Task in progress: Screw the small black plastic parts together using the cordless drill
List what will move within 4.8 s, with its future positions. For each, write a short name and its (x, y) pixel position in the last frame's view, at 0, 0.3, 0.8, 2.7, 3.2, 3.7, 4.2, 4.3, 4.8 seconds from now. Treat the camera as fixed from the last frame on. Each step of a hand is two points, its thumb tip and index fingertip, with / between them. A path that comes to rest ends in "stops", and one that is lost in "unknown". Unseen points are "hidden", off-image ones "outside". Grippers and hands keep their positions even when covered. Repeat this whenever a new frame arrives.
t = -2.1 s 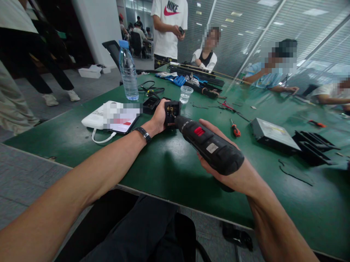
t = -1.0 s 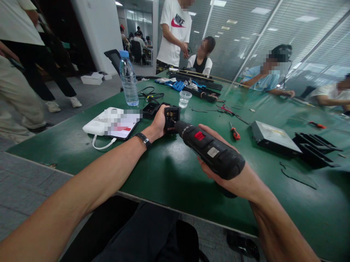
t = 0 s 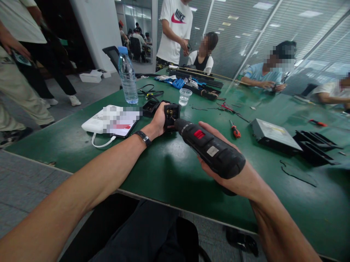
black cordless drill: (211, 151) (212, 149) (211, 150) (208, 150) (207, 151) (208, 151) (219, 147) (223, 146) (235, 139)
black plastic socket housing: (172, 116) (172, 117) (171, 116) hidden (172, 116) (171, 116) (171, 117) (170, 117) (159, 121)
right hand: (199, 164)/(198, 123) (200, 164)/(198, 123) (201, 165)/(199, 122) (202, 167)/(198, 123) (202, 166)/(198, 123) (202, 167)/(197, 124) (203, 160)/(200, 126) (204, 158)/(200, 138) (216, 149)/(210, 152)

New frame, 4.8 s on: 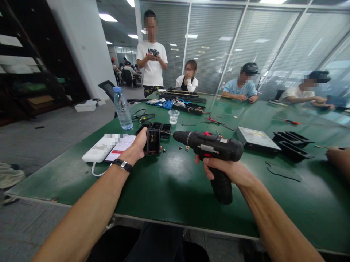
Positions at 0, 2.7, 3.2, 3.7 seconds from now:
black cordless drill: (214, 151) (212, 154) (223, 145) (222, 145)
black plastic socket housing: (153, 142) (163, 137) (166, 139) (170, 142)
left hand: (151, 129)/(158, 134) (155, 122)/(168, 130) unknown
right hand: (201, 162)/(198, 165) (199, 165)/(199, 164) (211, 152)/(206, 154) (210, 152)/(208, 151)

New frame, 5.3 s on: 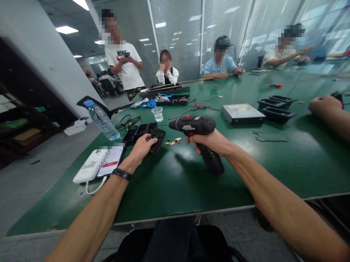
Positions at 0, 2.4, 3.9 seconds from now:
black cordless drill: (199, 133) (223, 113) (217, 118)
black plastic socket housing: (156, 140) (211, 125) hidden
left hand: (159, 139)/(157, 138) (207, 117)/(202, 121) (190, 133)/(191, 129)
right hand: (189, 142)/(190, 140) (218, 113)/(214, 113) (209, 119)/(204, 122)

